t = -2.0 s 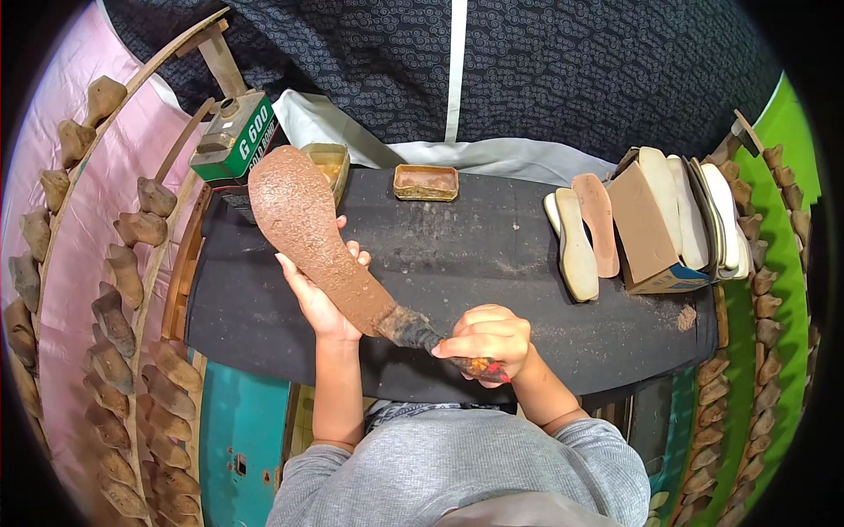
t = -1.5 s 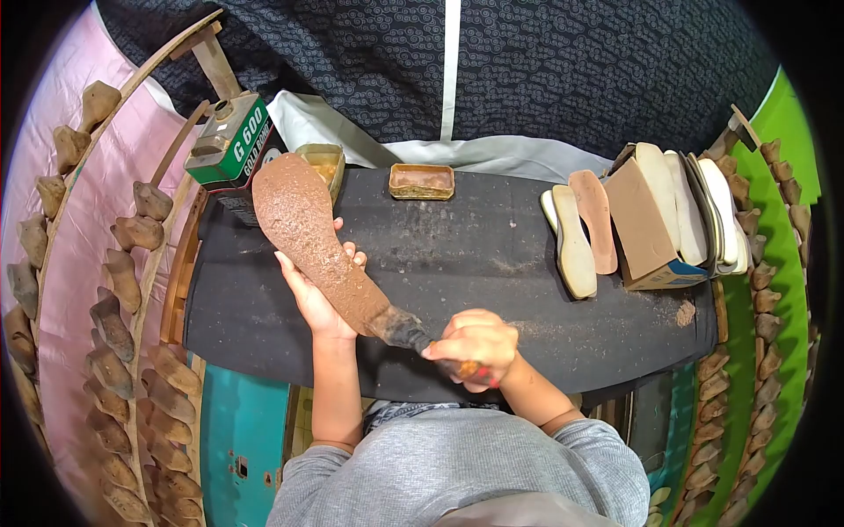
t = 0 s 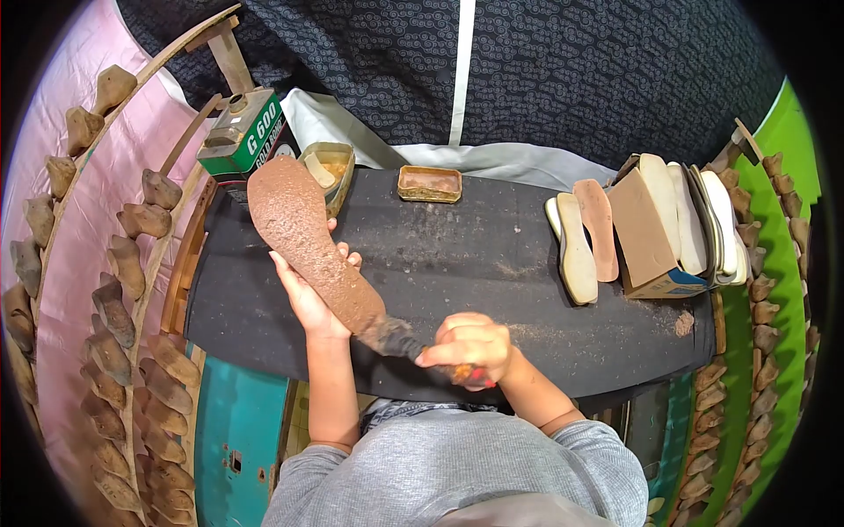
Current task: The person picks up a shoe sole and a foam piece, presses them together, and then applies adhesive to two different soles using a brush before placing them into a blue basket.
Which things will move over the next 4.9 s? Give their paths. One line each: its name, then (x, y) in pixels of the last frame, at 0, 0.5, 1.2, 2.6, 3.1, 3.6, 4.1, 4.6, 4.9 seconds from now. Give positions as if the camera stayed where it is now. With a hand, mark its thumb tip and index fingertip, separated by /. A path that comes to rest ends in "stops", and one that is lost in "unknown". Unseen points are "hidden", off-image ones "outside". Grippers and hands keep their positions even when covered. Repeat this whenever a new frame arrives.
brown shoe sole: (311, 250) (302, 252) (312, 248) (392, 259) (429, 325) (467, 471) outside outside outside
glue brush with red-tipped handle: (419, 352) (435, 341) (463, 276) (437, 187) stops
left hand: (271, 255)/(308, 218) (259, 261)/(296, 222) (269, 261)/(305, 222) (353, 269)/(385, 255) (403, 339)/(396, 317) (450, 487)/(428, 465) outside outside outside
right hand: (439, 371)/(426, 351) (445, 362)/(433, 350) (488, 294)/(467, 273) (419, 272)/(416, 252) (441, 334)/(429, 315) (476, 467)/(457, 455) outside outside outside

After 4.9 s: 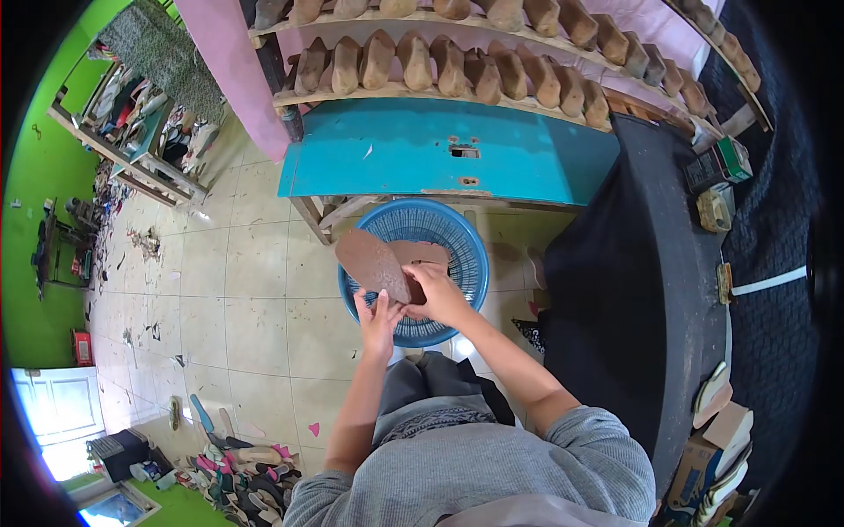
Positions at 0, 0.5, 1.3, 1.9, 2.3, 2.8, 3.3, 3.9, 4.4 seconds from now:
brown shoe sole: (380, 269) (400, 297) (410, 303) (414, 303) (414, 303) (414, 303) hidden hidden hidden
left hand: (382, 293)/(371, 287) (384, 300)/(369, 281) (397, 309)/(405, 291) (379, 295)/(375, 291) (412, 303)/(410, 299) (558, 380)/(561, 376) (659, 439)/(664, 436) (701, 408)/(708, 405) (702, 398)/(712, 401)
right hand: (406, 309)/(405, 267) (428, 311)/(420, 289) (426, 307)/(414, 287) (450, 293)/(456, 287) (475, 327)/(486, 323) (594, 444)/(600, 449) (663, 463)/(666, 468) (703, 422)/(706, 426) unknown

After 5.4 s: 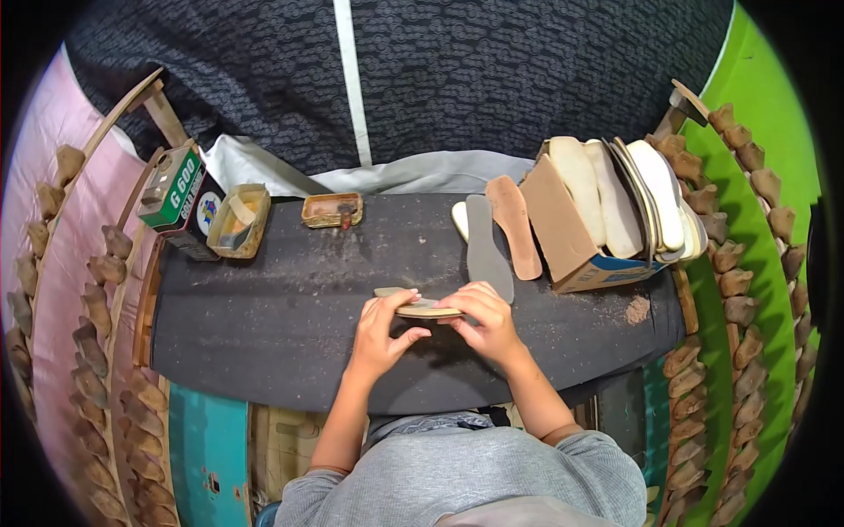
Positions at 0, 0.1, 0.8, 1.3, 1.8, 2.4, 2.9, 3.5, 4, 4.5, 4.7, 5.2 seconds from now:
glue brush with red-tipped handle: (344, 213) (344, 213) (344, 213) (347, 211) (289, 242) (277, 274) (267, 289) (271, 320) (270, 306) (270, 315) (274, 320) (266, 313)
cream sole with pink printed side: (419, 307) (409, 309) (304, 305) (288, 304) (291, 296) (292, 298) (295, 297) (279, 285) (285, 286) (275, 279) stops
left hand: (430, 330)/(416, 301) (404, 321)/(392, 290) (273, 289)/(305, 286) (239, 290)/(290, 284) (239, 284)/(290, 279) (240, 285)/(286, 272) (246, 285)/(285, 275) (229, 285)/(256, 279) (228, 280)/(268, 267) (223, 272)/(266, 263) (219, 273)/(260, 260) (215, 275)/(253, 261)
right hand: (444, 320)/(445, 306) (423, 311)/(424, 294) (340, 238)/(354, 210) (333, 222)/(334, 209) (274, 256)/(259, 239) (250, 303)/(246, 283) (249, 314)/(240, 295) (249, 339)/(240, 318) (252, 335)/(238, 313) (251, 339)/(243, 319) (259, 345)/(243, 321) (248, 343)/(237, 322)

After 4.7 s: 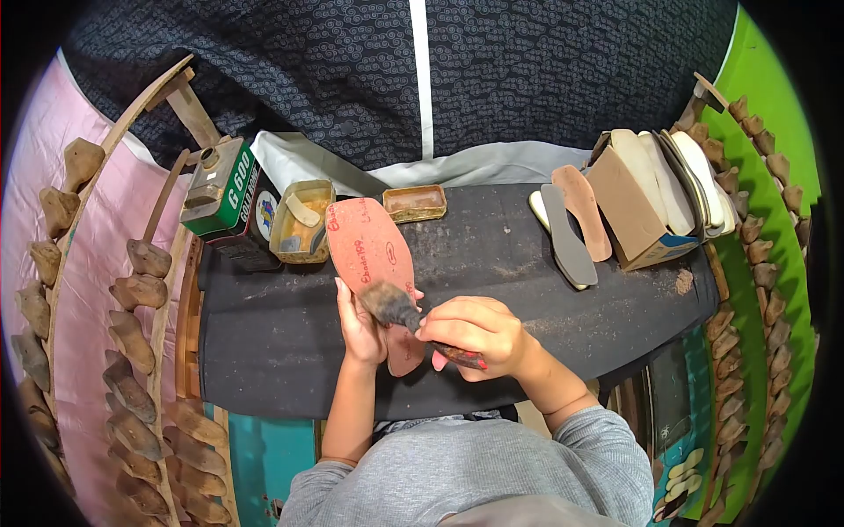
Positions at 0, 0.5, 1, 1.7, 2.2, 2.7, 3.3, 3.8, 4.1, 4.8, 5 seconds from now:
glue brush with red-tipped handle: (421, 325) (412, 322) (415, 323) (419, 344) (420, 355) (430, 359) (458, 230) (417, 205) (419, 202) (398, 337) (410, 355)
cream sole with pink printed side: (378, 282) (377, 287) (375, 284) (362, 273) (345, 266) (345, 263) (347, 276) (344, 279) (331, 274) (326, 253) (320, 247)
left hand: (329, 280)/(384, 260) (323, 283)/(376, 261) (323, 276)/(383, 257) (311, 270)/(373, 247) (291, 269)/(347, 235) (290, 266)/(344, 229) (319, 273)/(347, 241) (316, 292)/(348, 263) (305, 293)/(349, 265) (306, 270)/(351, 242) (301, 265)/(344, 237)
right hand: (431, 357)/(422, 332) (420, 358)/(417, 334) (429, 355)/(424, 332) (428, 373)/(421, 347) (429, 379)/(422, 357) (440, 383)/(436, 363) (475, 240)/(474, 226) (423, 207)/(421, 199) (427, 204)/(424, 196) (412, 371)/(411, 348) (424, 386)/(417, 364)

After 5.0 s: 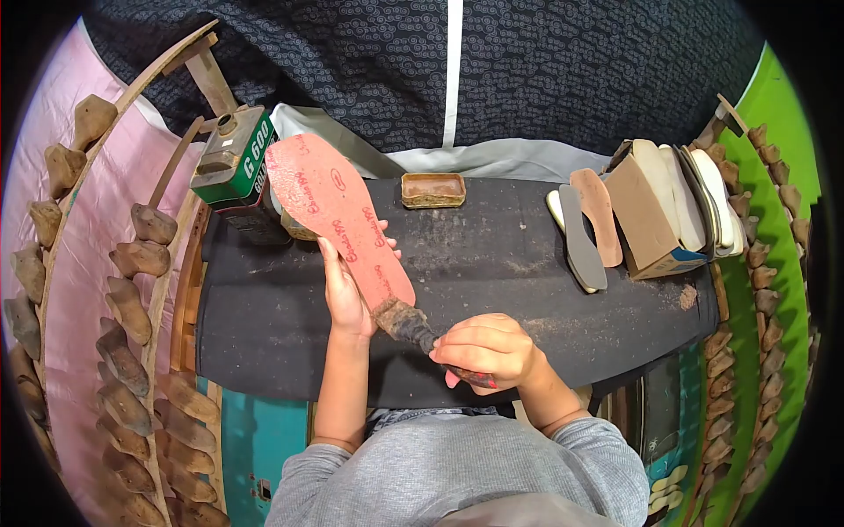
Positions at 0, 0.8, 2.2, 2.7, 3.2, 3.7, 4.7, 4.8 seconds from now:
glue brush with red-tipped handle: (431, 343) (437, 344) (466, 212) (444, 182) (453, 179) (433, 242) (432, 298) (434, 304)
cream sole with pink printed side: (340, 224) (341, 224) (346, 214) (349, 222) (354, 223) (363, 219) (369, 225) (367, 226)
left hand: (318, 241)/(366, 215) (317, 236)/(361, 207) (323, 230)/(360, 205) (328, 234)/(364, 214) (330, 236)/(370, 218) (334, 239)/(381, 219) (336, 247)/(390, 226) (336, 248)/(390, 227)
right hand: (439, 376)/(437, 353) (449, 374)/(444, 352) (480, 229)/(472, 212) (453, 192)/(448, 181) (463, 193)/(455, 176) (434, 280)/(440, 253) (439, 339)/(443, 315) (445, 337)/(444, 316)

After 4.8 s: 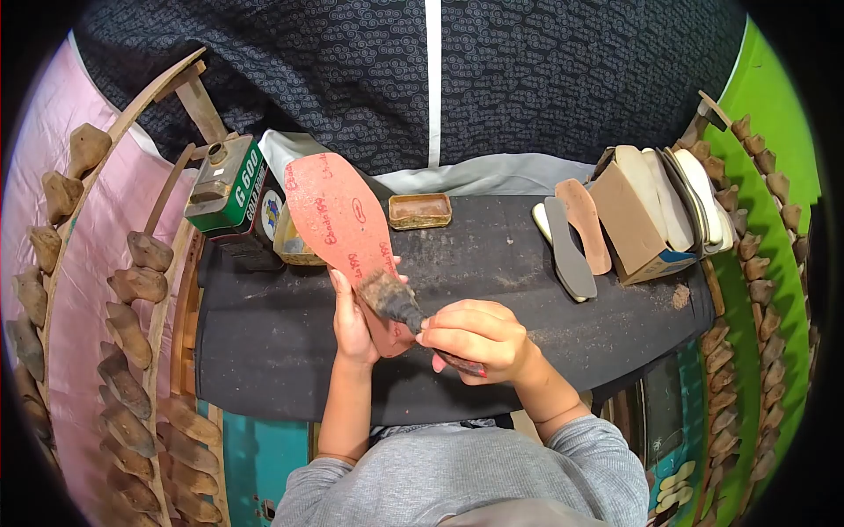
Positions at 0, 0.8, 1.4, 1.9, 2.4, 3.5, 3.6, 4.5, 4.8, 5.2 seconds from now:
glue brush with red-tipped handle: (419, 324) (433, 311) (423, 329) (435, 333) (438, 338) (450, 348) (439, 358) (441, 339) (441, 283) (445, 305)
cream sole with pink printed side: (355, 252) (353, 258) (334, 258) (328, 263) (323, 259) (315, 261) (317, 259) (358, 266) (388, 267) (397, 274)
left hand: (326, 273)/(377, 252) (325, 276)/(371, 250) (305, 271)/(359, 249) (298, 277)/(349, 248) (301, 275)/(347, 245) (288, 278)/(327, 242) (291, 278)/(331, 242) (332, 285)/(380, 266) (363, 289)/(394, 267) (369, 289)/(389, 264)
right hand: (432, 355)/(428, 335) (438, 344)/(440, 323) (435, 359)/(432, 341) (444, 366)/(446, 347) (444, 369)/(449, 348) (456, 370)/(458, 354) (450, 379)/(448, 364) (442, 372)/(445, 345) (439, 331)/(448, 298) (448, 341)/(449, 319)

